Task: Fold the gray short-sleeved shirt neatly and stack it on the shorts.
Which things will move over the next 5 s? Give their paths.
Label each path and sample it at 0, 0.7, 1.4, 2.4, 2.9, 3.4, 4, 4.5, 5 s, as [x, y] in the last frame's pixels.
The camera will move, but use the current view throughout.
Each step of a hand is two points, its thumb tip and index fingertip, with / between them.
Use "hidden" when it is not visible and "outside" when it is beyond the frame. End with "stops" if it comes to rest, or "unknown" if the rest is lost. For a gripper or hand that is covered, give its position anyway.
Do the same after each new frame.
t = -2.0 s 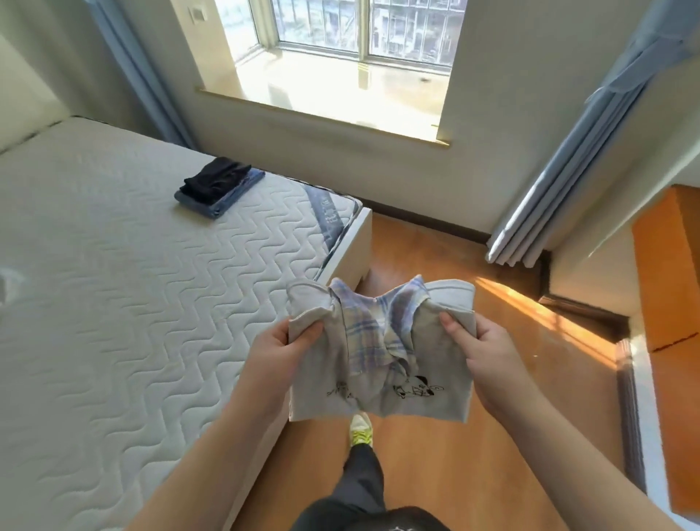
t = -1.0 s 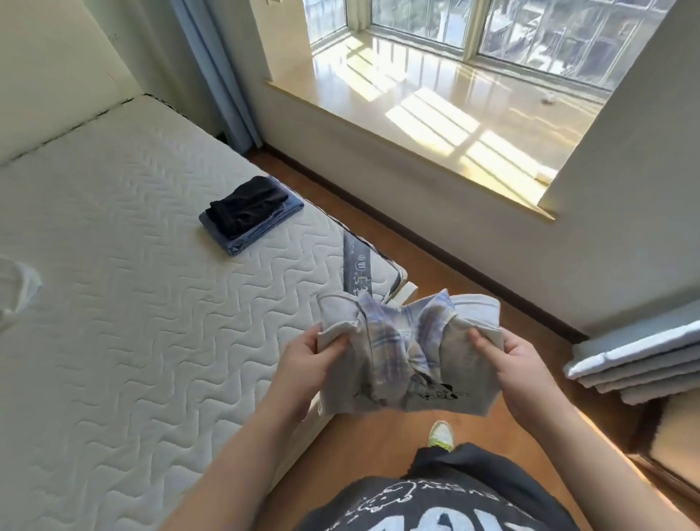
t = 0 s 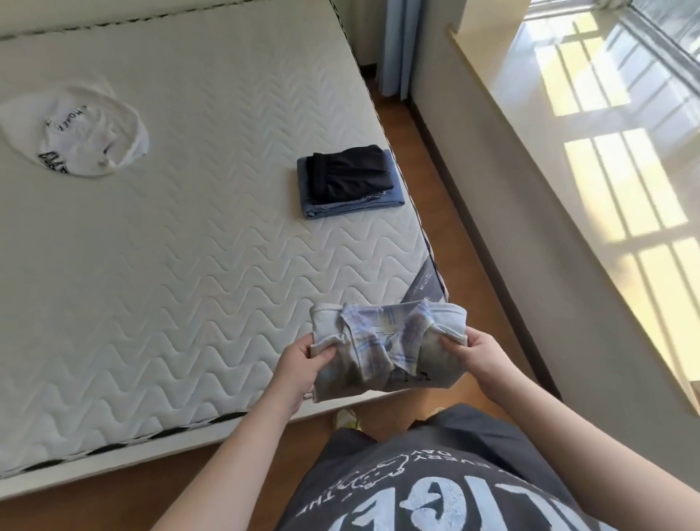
gray polo shirt with plaid collar: [388, 350] [400, 300] [379, 274] [370, 273] [369, 266] stops
left hand: [334, 348]/[337, 336] [353, 297]/[354, 287] [330, 251]/[331, 245] [315, 226]/[312, 226] [336, 281]/[332, 284] [328, 308]/[328, 315] [363, 291]/[353, 278] [353, 300]/[331, 288] [339, 248]/[322, 239]
right hand: [439, 336]/[435, 331] [439, 282]/[434, 280] [406, 240]/[401, 236] [394, 209]/[397, 210] [403, 259]/[412, 264] [417, 282]/[426, 291] [372, 285]/[372, 271] [395, 288]/[408, 268] [382, 242]/[393, 226]

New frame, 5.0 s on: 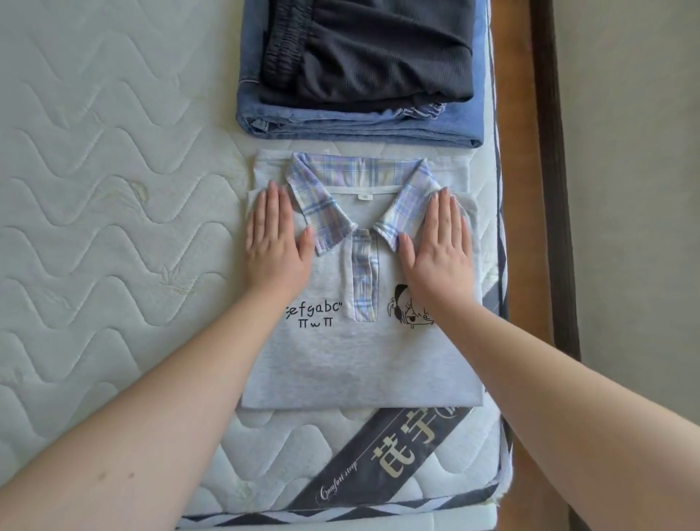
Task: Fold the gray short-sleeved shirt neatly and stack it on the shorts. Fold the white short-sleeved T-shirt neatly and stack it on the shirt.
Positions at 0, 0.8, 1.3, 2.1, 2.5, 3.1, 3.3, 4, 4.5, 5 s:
left hand: [306, 228]/[277, 192] [311, 234]/[282, 195] [367, 400]/[361, 355] unknown
right hand: [405, 233]/[440, 197] [406, 232]/[454, 199] [391, 426]/[393, 375] unknown

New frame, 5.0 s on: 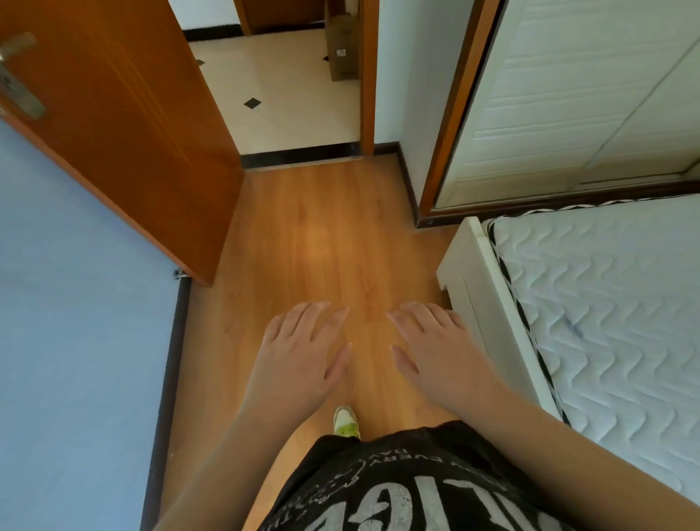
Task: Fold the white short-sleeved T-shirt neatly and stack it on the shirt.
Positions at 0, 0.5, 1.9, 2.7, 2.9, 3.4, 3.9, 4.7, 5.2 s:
left hand: [345, 345]/[338, 315] [398, 172]/[398, 163] [549, 20]/[556, 28] outside outside outside outside outside outside
right hand: [395, 345]/[394, 316] [430, 196]/[438, 180] [550, 50]/[566, 46] outside outside outside outside outside outside

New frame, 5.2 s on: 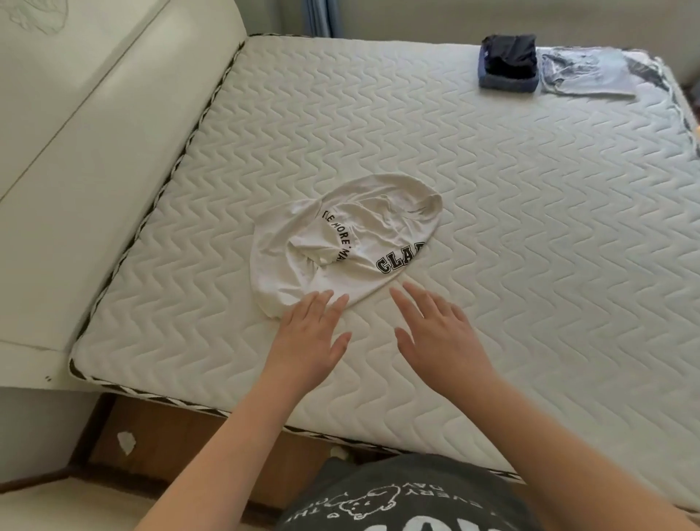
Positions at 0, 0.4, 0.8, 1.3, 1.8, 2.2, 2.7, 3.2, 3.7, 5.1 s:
white T-shirt with black lettering: [345, 241] [345, 241] [345, 241] [345, 241] [346, 241] [348, 241] [353, 245] [385, 273] [389, 266] [397, 266]
left hand: [347, 329]/[343, 291] [314, 316]/[313, 283] [274, 302]/[283, 274] [273, 302]/[269, 280] [273, 294]/[275, 293] [299, 294]/[298, 293] [312, 331]/[316, 324] [322, 321]/[335, 320] [322, 310]/[318, 304] [364, 307]/[351, 302]
right hand: [398, 328]/[397, 286] [371, 308]/[370, 274] [312, 289]/[315, 262] [300, 285]/[297, 265] [312, 306]/[307, 294] [324, 280]/[321, 288] [346, 293]/[344, 293] [412, 312]/[422, 321] [425, 334]/[446, 326] [436, 268]/[429, 273]

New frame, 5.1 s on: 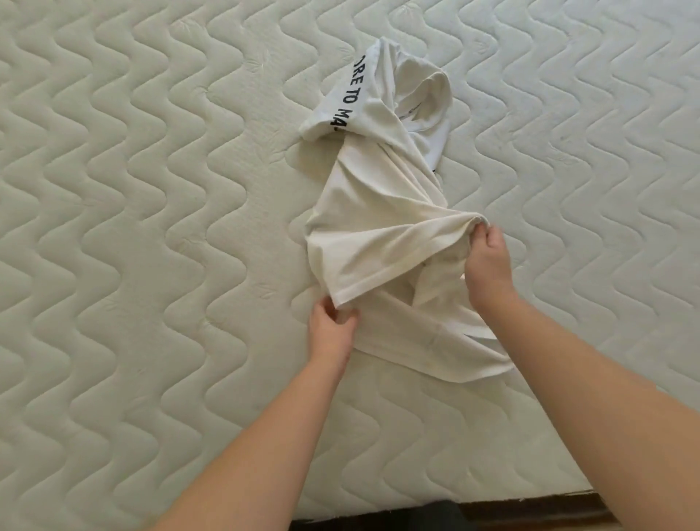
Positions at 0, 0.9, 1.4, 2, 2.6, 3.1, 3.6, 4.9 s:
white T-shirt with black lettering: [388, 214] [438, 245] [450, 264] [363, 153] [329, 130] hidden [320, 71] [277, 445]
left hand: [357, 309]/[332, 299] [414, 347]/[403, 344] [290, 357]/[304, 352] outside unknown
right hand: [479, 223]/[467, 235] [556, 324]/[558, 348] [623, 336]/[588, 332] unknown

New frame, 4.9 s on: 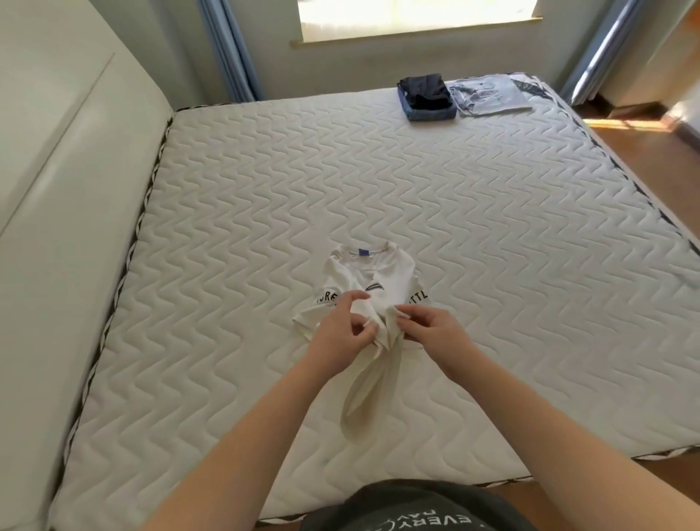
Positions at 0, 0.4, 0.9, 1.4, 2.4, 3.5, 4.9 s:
white T-shirt with black lettering: [370, 317] [384, 329] [372, 318] [369, 315] [381, 301] [383, 207] [392, 346]
left hand: [373, 324]/[370, 300] [386, 317]/[392, 320] [390, 304]/[390, 308] [343, 268]/[339, 274] [299, 273]/[308, 270] [253, 241]/[265, 247] [290, 491]/[283, 494]
right hand: [397, 320]/[388, 310] [398, 303]/[407, 302] [397, 304]/[384, 308] [437, 334]/[429, 327] [494, 282]/[491, 292] [527, 230]/[528, 229] [529, 468]/[538, 476]

